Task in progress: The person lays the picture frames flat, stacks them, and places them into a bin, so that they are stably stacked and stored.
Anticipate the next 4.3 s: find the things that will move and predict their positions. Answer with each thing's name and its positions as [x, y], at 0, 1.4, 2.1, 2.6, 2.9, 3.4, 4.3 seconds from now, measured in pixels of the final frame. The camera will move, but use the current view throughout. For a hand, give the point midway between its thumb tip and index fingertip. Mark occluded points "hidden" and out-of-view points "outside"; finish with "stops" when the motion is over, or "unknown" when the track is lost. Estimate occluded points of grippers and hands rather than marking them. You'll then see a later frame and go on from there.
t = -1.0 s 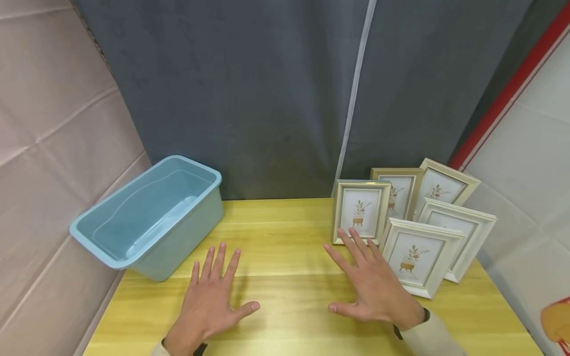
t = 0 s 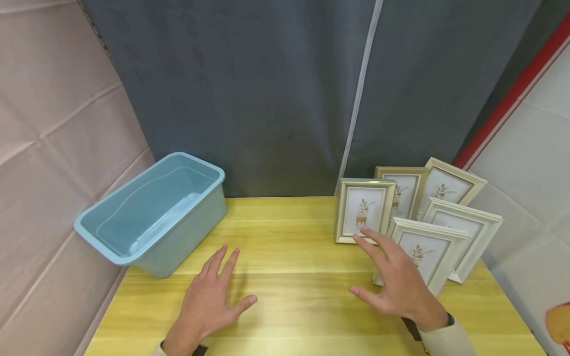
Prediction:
white picture frame with gold trim: [419, 256] [419, 256] [419, 256] [417, 260] [409, 262] [393, 267] [339, 280]
left hand: [245, 274] [265, 279] [278, 287] [292, 290] [296, 290] [302, 288] [305, 269]
right hand: [352, 262] [444, 239] [445, 239] [447, 239] [443, 243] [426, 244] [369, 247]

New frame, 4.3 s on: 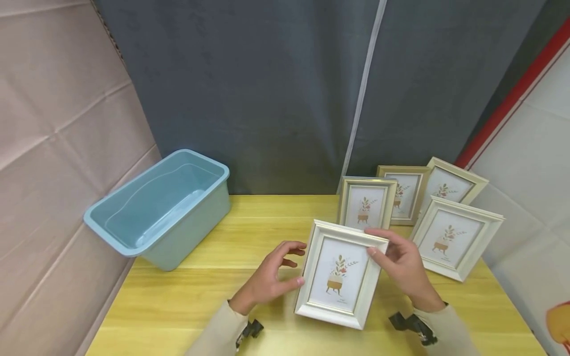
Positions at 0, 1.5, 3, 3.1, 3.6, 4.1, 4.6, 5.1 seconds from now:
white picture frame with gold trim: [339, 274] [331, 257] [314, 255] [314, 258] [309, 268] [306, 272] [303, 279] [302, 282]
left hand: [306, 263] [295, 269] [274, 262] [272, 262] [265, 263] [265, 263] [266, 266] [267, 269]
right hand: [369, 243] [366, 230] [353, 245] [352, 247] [342, 255] [338, 260] [333, 269] [332, 272]

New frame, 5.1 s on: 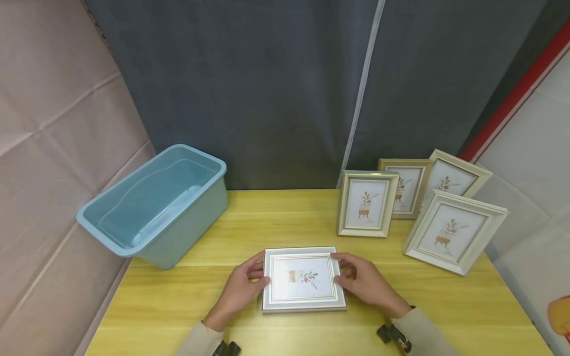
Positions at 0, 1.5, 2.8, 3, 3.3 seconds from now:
right hand: [333, 269] [366, 219] [388, 177] [390, 179] [389, 185]

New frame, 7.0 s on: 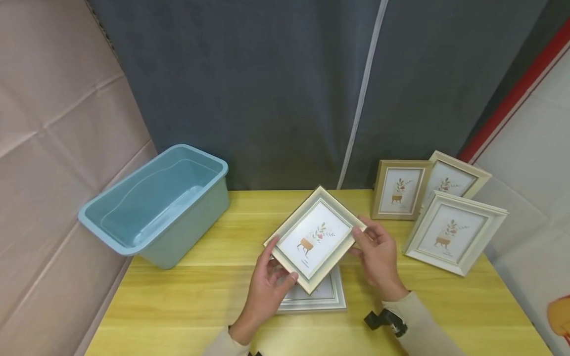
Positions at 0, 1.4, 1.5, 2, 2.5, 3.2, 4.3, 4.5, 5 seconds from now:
champagne gold picture frame: [315, 238] [306, 264] [306, 266] [304, 276] stops
left hand: [285, 257] [267, 261] [266, 261] [265, 266] stops
right hand: [357, 225] [340, 254] [339, 255] [335, 266] [332, 269] [334, 272] [364, 236] [377, 229] [435, 207]

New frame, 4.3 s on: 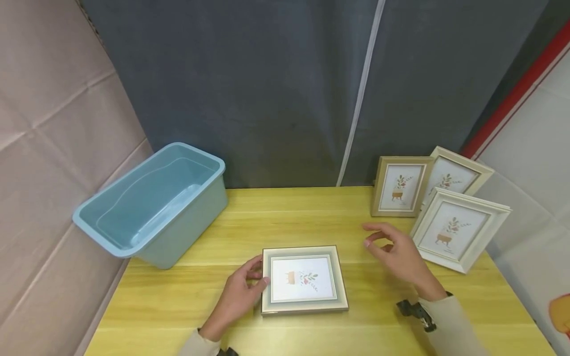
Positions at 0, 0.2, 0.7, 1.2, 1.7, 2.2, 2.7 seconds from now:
white picture frame with gold trim: [452, 229] [452, 229] [452, 229] [452, 229] [452, 230] [448, 233] [417, 226]
right hand: [364, 236] [377, 228] [437, 206] [502, 203] [500, 209] [495, 215] [462, 219]

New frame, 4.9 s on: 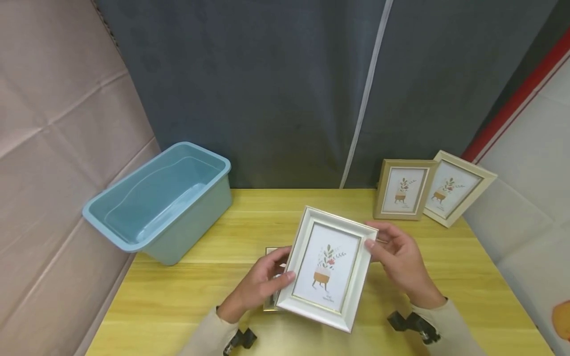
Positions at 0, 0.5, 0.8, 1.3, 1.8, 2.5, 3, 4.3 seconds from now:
white picture frame with gold trim: [327, 267] [327, 252] [328, 243] [320, 238] [317, 243] [310, 257] [310, 267] [305, 275]
left hand: [298, 263] [294, 261] [294, 261] [285, 254] [280, 254] [266, 257] [268, 261] [269, 265]
right hand: [368, 236] [369, 229] [372, 226] [367, 235] [362, 244] [351, 249] [344, 254] [339, 266]

